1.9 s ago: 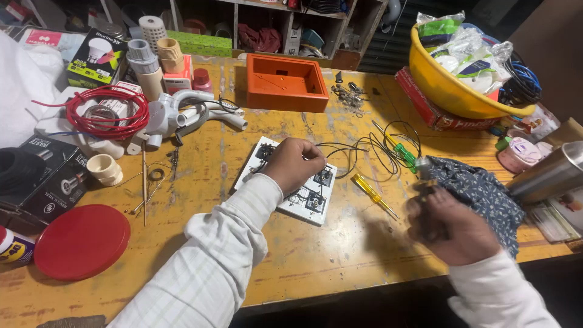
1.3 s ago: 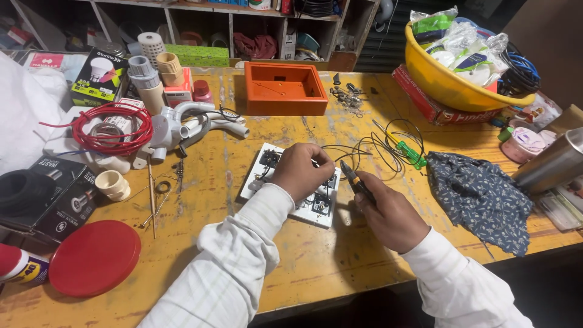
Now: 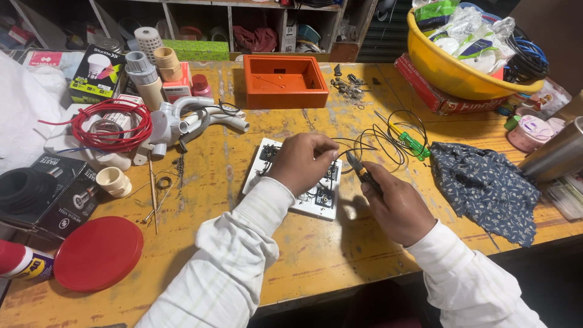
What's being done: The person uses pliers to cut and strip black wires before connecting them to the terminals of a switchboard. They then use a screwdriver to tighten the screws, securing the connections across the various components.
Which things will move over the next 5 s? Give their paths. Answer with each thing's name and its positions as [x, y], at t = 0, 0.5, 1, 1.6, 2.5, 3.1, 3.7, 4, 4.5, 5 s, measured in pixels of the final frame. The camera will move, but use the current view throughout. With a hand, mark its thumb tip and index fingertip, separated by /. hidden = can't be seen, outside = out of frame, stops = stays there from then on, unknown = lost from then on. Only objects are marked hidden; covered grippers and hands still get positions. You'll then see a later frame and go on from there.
black-handled cutting pliers: [363, 172] [362, 172] [364, 173] [363, 171] [388, 184] [370, 180] [383, 160] [382, 158] [382, 160] [362, 155]
yellow-handled screwdriver: hidden hidden hidden hidden [374, 174] [406, 159] stops
left hand: [336, 152]/[336, 149] [338, 162]/[339, 159] [337, 161]/[337, 159] [336, 159]/[337, 159] [324, 148]/[324, 153] [337, 158]/[335, 155] [338, 157]/[337, 158] [349, 160]/[345, 158] [344, 154]/[345, 152] [333, 145]/[332, 145]
right hand: [364, 187]/[364, 166] [358, 184]/[369, 191] [360, 184]/[365, 189] [358, 180]/[369, 186] [396, 190]/[378, 195] [373, 197]/[369, 186] [379, 166]/[369, 173] [379, 162]/[368, 168] [380, 165]/[364, 164] [361, 165]/[363, 146]

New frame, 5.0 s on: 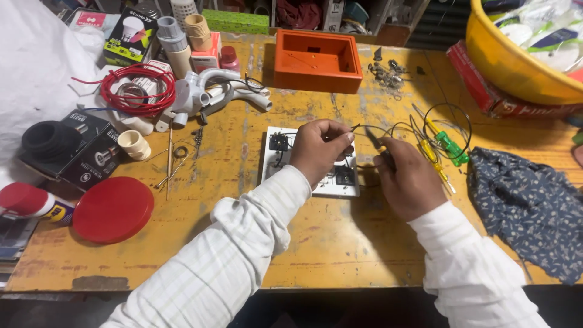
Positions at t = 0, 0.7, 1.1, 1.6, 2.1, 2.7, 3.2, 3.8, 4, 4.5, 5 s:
black-handled cutting pliers: [382, 149] [377, 150] [376, 150] [377, 150] [377, 150] [378, 151] [378, 141] [371, 147] [375, 151] [384, 163] [408, 149]
left hand: [352, 135]/[351, 134] [351, 134]/[353, 133] [353, 135]/[355, 133] [358, 138]/[360, 134] [356, 138]/[359, 134] [358, 138]/[359, 134] [353, 137]/[358, 132] [350, 132]/[351, 131] [364, 142]/[354, 141] [388, 170]/[355, 163] [379, 154]/[351, 158]
right hand: [379, 160]/[384, 140] [373, 162]/[373, 166] [373, 161]/[375, 167] [374, 161]/[377, 161] [373, 163]/[377, 167] [375, 163]/[372, 163] [378, 153]/[382, 124] [369, 159]/[373, 146] [377, 166]/[373, 159] [383, 179]/[384, 178] [403, 153]/[391, 162]

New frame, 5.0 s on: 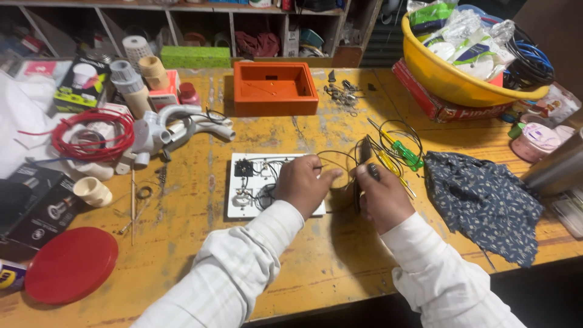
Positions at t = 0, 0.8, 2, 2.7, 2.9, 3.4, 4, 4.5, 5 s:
black-handled cutting pliers: [365, 166] hidden [396, 171] stops
left hand: [339, 173]/[314, 181] [320, 163]/[319, 163] [318, 164]/[318, 164] [317, 164]/[317, 165] [318, 165]/[317, 164] [318, 164]/[317, 163] [317, 164]/[317, 166] [320, 165]/[320, 166] [321, 169]/[323, 168]
right hand: [362, 169]/[354, 178] [354, 156]/[357, 150] [328, 167]/[328, 159] [332, 166]/[331, 155] [331, 172]/[330, 163] [332, 169]/[331, 160] [330, 167]/[331, 157] [339, 166]/[340, 163] [337, 173]/[338, 168]

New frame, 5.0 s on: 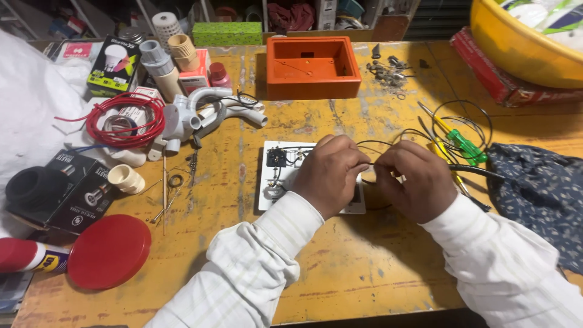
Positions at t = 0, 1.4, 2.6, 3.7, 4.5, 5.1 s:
white switchboard panel: [311, 178] [324, 191] [325, 206] [333, 204] stops
left hand: [363, 166]/[366, 164] [314, 160]/[305, 148] [315, 160]/[315, 155] [323, 169]/[311, 170] stops
right hand: [381, 171]/[383, 165] [376, 136]/[379, 129] [343, 165]/[342, 157] [354, 154]/[359, 152] stops

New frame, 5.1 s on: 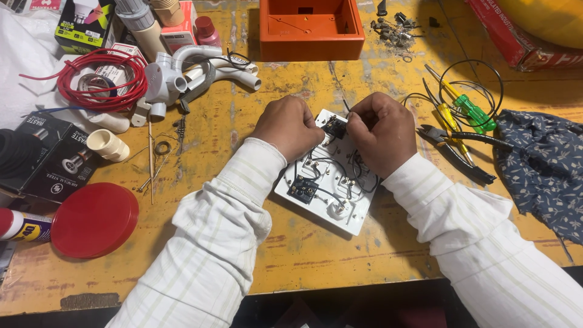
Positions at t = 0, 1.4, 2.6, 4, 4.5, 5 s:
white switchboard panel: [329, 172] [327, 173] [335, 182] stops
left hand: [319, 136]/[307, 133] [317, 125]/[313, 127] [324, 122]/[320, 112] [331, 114]/[330, 115] [312, 130]/[310, 124] [325, 129]/[311, 128]
right hand: [353, 118]/[356, 118] [346, 137]/[351, 135] [352, 139]/[356, 137] [348, 133]/[347, 126] [352, 137]/[349, 129] [351, 140]/[348, 132]

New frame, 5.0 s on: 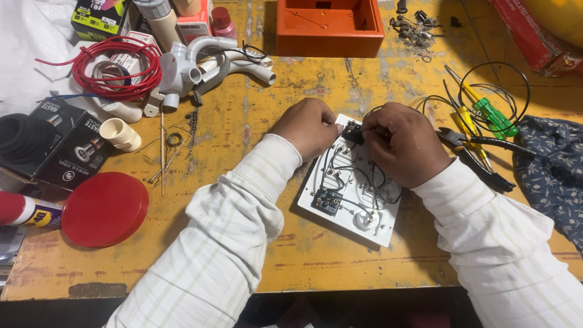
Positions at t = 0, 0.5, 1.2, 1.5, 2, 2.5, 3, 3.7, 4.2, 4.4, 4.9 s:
white switchboard panel: [353, 179] [352, 180] [351, 180] [351, 181] [352, 181] [352, 181] [352, 175] [346, 172] [322, 127] [293, 111] [289, 101]
green-handled screwdriver: [488, 111] [488, 111] [488, 111] [488, 111] [488, 111] [488, 111] [488, 111] [488, 111] [480, 100] [479, 95] [529, 104]
left hand: [344, 127]/[329, 126] [339, 130]/[326, 126] [340, 137]/[331, 137] [336, 136]/[329, 138] [336, 137]/[330, 138] [337, 137]/[330, 138] [351, 126]/[345, 118] [352, 118]/[343, 97] [313, 79]/[293, 54] [277, 64]/[251, 33] [275, 64]/[259, 24]
right hand: [371, 140]/[368, 131] [372, 139]/[368, 131] [374, 139]/[370, 130] [373, 136]/[371, 128] [375, 136]/[370, 128] [372, 136]/[373, 129] [369, 138]/[374, 129] [373, 136]/[380, 125] [499, 96]/[496, 92] [493, 102]/[498, 92] [535, 102]/[544, 97]

